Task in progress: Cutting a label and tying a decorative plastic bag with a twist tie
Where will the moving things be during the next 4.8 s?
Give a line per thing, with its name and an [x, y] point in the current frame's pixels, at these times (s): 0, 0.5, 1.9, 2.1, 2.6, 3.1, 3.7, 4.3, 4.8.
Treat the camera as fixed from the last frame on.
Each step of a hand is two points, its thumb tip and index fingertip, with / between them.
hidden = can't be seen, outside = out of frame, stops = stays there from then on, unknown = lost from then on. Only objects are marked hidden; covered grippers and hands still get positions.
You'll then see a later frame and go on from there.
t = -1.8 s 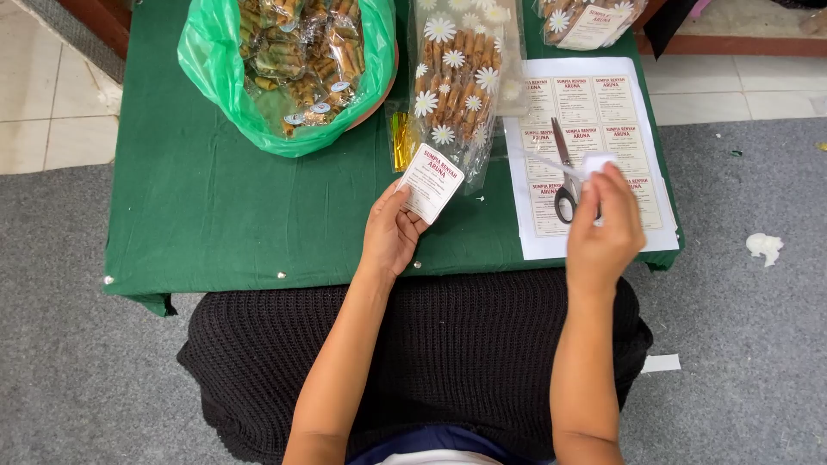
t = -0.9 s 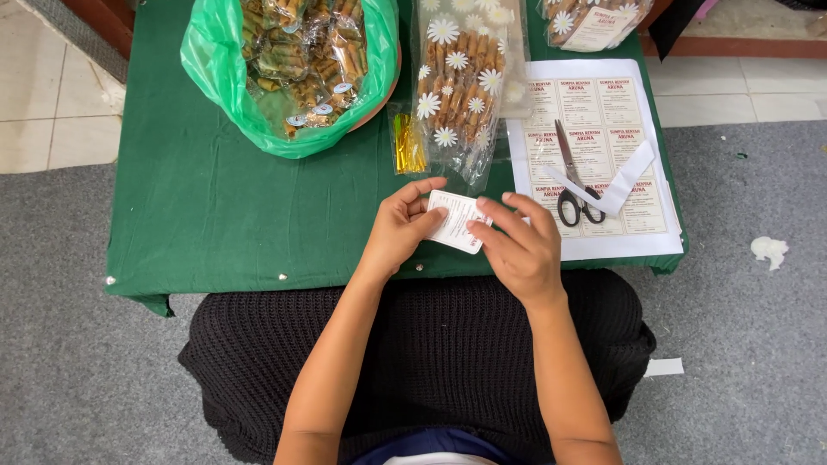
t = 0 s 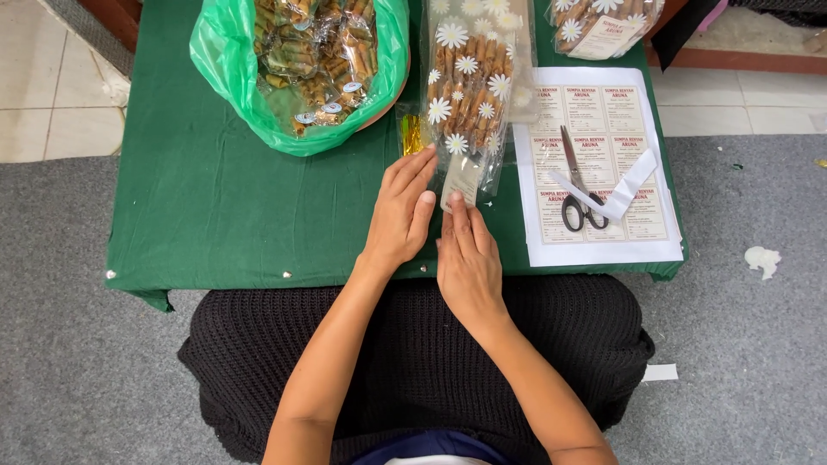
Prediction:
small printed label: [461, 182] [457, 153] [463, 120] [462, 112] [467, 80] [467, 81] [467, 76] [468, 63] [469, 64]
left hand: [429, 193]/[439, 159] [432, 196]/[440, 157] [435, 198]/[441, 156] [434, 198]/[440, 157] [435, 198]/[441, 159] [436, 198]/[440, 160] [435, 197]/[441, 159] [434, 197]/[440, 157] [420, 195]/[441, 177]
right hand: [442, 235]/[444, 207] [435, 207]/[440, 176] [426, 199]/[440, 149] [432, 177]/[443, 131] [439, 152]/[453, 98] [434, 165]/[446, 113] [445, 162]/[447, 115] [429, 131]/[459, 94] [435, 127]/[454, 87]

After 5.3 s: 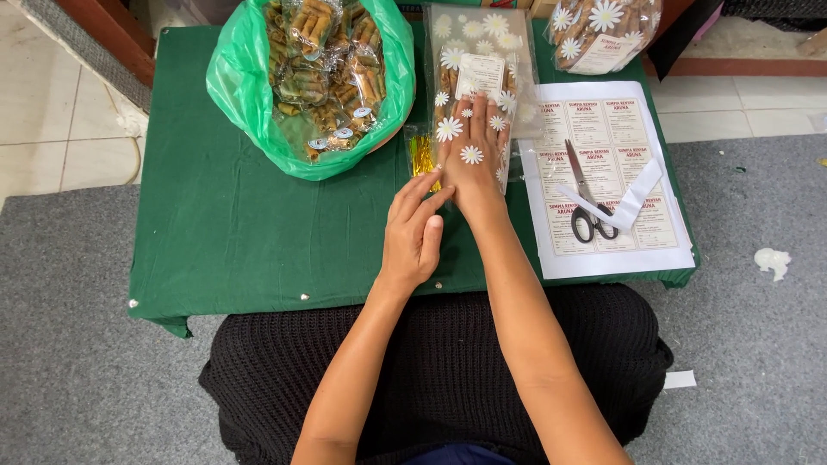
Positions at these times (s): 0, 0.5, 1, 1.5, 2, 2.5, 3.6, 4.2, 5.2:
left hand: [436, 215]/[453, 189] [437, 212]/[452, 187] [437, 214]/[451, 185] [434, 209]/[444, 178] [440, 211]/[449, 178] [436, 210]/[444, 177] [436, 212]/[445, 187] [427, 203]/[435, 188] [511, 176]/[529, 174]
right hand: [447, 134]/[465, 98] [444, 144]/[464, 107] [448, 133]/[468, 95] [449, 130]/[470, 92] [450, 132]/[468, 96] [436, 147]/[451, 115] [444, 192]/[453, 177] [472, 222]/[480, 231] [520, 187]/[537, 179]

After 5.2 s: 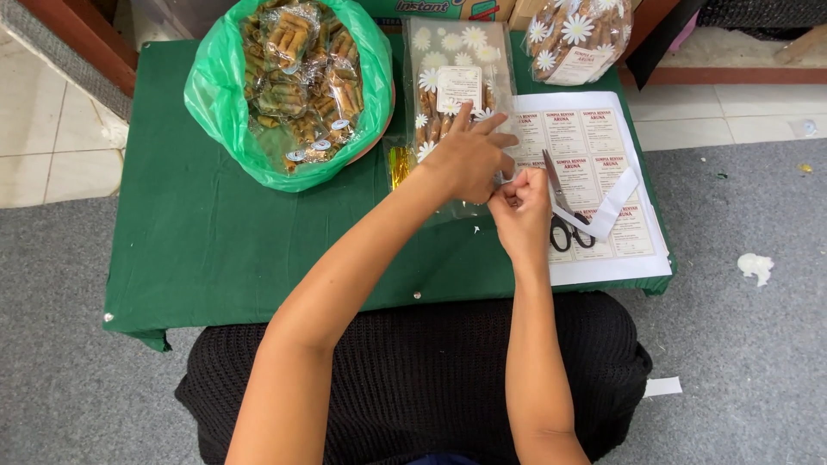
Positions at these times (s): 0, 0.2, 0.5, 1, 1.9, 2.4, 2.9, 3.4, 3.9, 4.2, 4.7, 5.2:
small printed label: [459, 90] [461, 96] [465, 89] [471, 132] [482, 217] [475, 215] [468, 217] [468, 217] [470, 220] [471, 220] [477, 225] [480, 228]
daisy-print bag of snacks: [456, 128] [461, 133] [476, 138] [526, 95] [491, 180] [488, 177] [489, 178] [491, 178] [492, 181] [492, 180] [498, 183] [501, 186]
left hand: [489, 184]/[507, 182] [498, 187]/[515, 188] [525, 135]/[522, 150] [530, 21]/[524, 45] [478, 159]/[468, 114] [483, 179]/[473, 141] [483, 166]/[449, 97] [478, 156]/[424, 86] [486, 153]/[473, 132] [497, 158]/[478, 125] [490, 150]/[493, 146] [496, 151]/[506, 135]
right hand: [498, 195]/[514, 187] [511, 192]/[532, 183] [552, 182]/[558, 171] [496, 146]/[559, 134] [539, 155]/[546, 112] [534, 159]/[546, 119] [523, 157]/[538, 110] [526, 148]/[555, 99] [545, 144]/[555, 152] [544, 149]/[551, 142] [533, 148]/[542, 156] [517, 151]/[546, 145]

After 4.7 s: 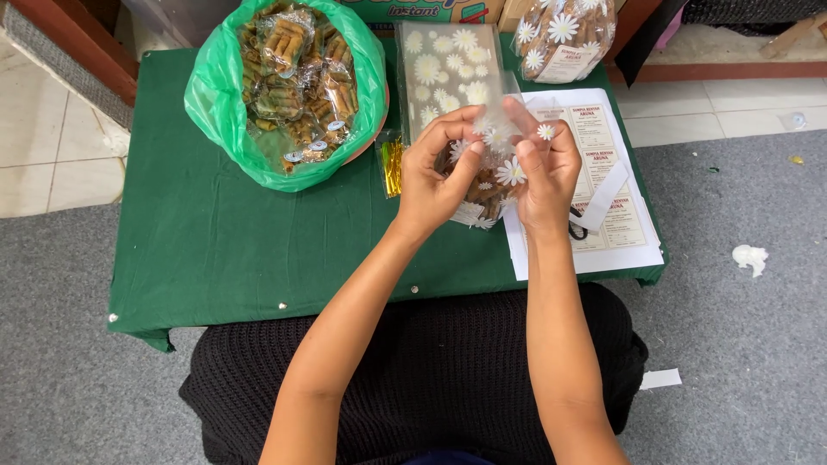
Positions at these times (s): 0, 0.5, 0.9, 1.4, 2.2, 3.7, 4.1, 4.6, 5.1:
small printed label: [468, 213] [470, 216] [462, 213] [459, 216] [447, 215] [452, 217] [453, 217] [458, 223] [461, 222]
daisy-print bag of snacks: [486, 172] [489, 175] [486, 174] [483, 179] [468, 177] [478, 181] [479, 182] [481, 188] [482, 188]
left hand: [478, 141]/[481, 137] [484, 143]/[493, 126] [482, 142]/[456, 88] [479, 133]/[471, 134] [480, 185]/[465, 108] [469, 145]/[486, 129] [472, 141]/[482, 135] [478, 142]/[495, 108] [475, 154]/[487, 87]
right hand: [519, 139]/[529, 146] [504, 142]/[532, 136] [503, 146]/[513, 115] [507, 128]/[507, 141] [470, 146]/[494, 114] [523, 142]/[501, 125] [504, 135]/[503, 135] [494, 148]/[495, 130] [493, 147]/[498, 148]

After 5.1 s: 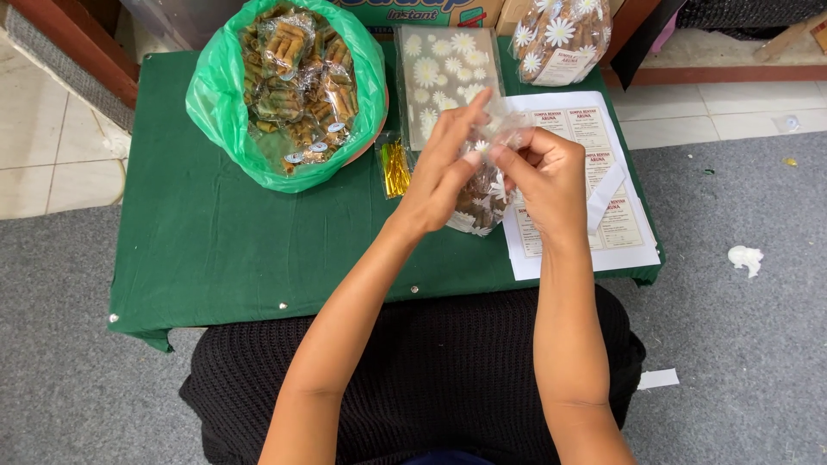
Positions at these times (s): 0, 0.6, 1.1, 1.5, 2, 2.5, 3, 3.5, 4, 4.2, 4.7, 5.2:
daisy-print bag of snacks: [482, 189] [479, 187] [480, 189] [484, 195] [487, 197] [484, 192] [488, 202] stops
left hand: [475, 154]/[487, 90] [472, 141]/[478, 133] [475, 147]/[478, 109] [478, 169]/[483, 162] [498, 180]/[486, 165] [482, 163]/[479, 164] [497, 176]/[494, 180] [493, 172]/[492, 177] [498, 176]/[498, 182] [493, 174]/[513, 181] [501, 183]/[498, 188] [496, 181]/[497, 182]
right hand: [492, 148]/[497, 149] [481, 152]/[495, 138] [477, 153]/[487, 143] [470, 153]/[477, 141] [483, 157]/[478, 133] [510, 175]/[509, 119] [492, 157]/[486, 143] [483, 155]/[487, 142] [487, 163]/[491, 151] [492, 164]/[497, 150] [487, 165]/[496, 155] [487, 178]/[489, 154]

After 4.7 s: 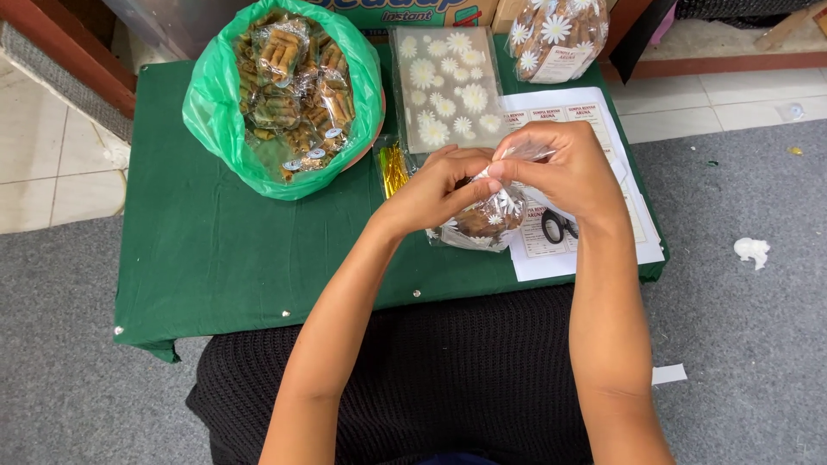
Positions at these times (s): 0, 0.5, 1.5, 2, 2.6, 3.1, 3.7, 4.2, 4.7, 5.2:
small printed label: [456, 239] [460, 242] [448, 201] hidden hidden [433, 206] [457, 214] [460, 215] stops
daisy-print bag of snacks: [483, 211] [489, 209] [457, 158] [385, 112] [357, 114] [448, 171] [478, 182] stops
gold twist tie: hidden hidden hidden hidden [398, 161] [504, 94] [495, 147] [491, 143] [485, 140] [479, 141]
left hand: [499, 187]/[496, 191] [494, 184]/[496, 185] [438, 108]/[448, 116] [359, 81]/[360, 94] [319, 87]/[331, 97] [444, 129]/[442, 135] [483, 149]/[473, 149] [482, 145]/[469, 154] [476, 139]/[474, 144] [470, 140]/[468, 155]
right hand: [484, 170]/[492, 159] [485, 182]/[486, 158] [508, 122]/[497, 114] [418, 169]/[412, 167] [403, 166]/[419, 181] [516, 118]/[507, 104] [484, 135]/[480, 123] [489, 141]/[474, 131] [492, 144]/[487, 140] [486, 146]/[483, 146]

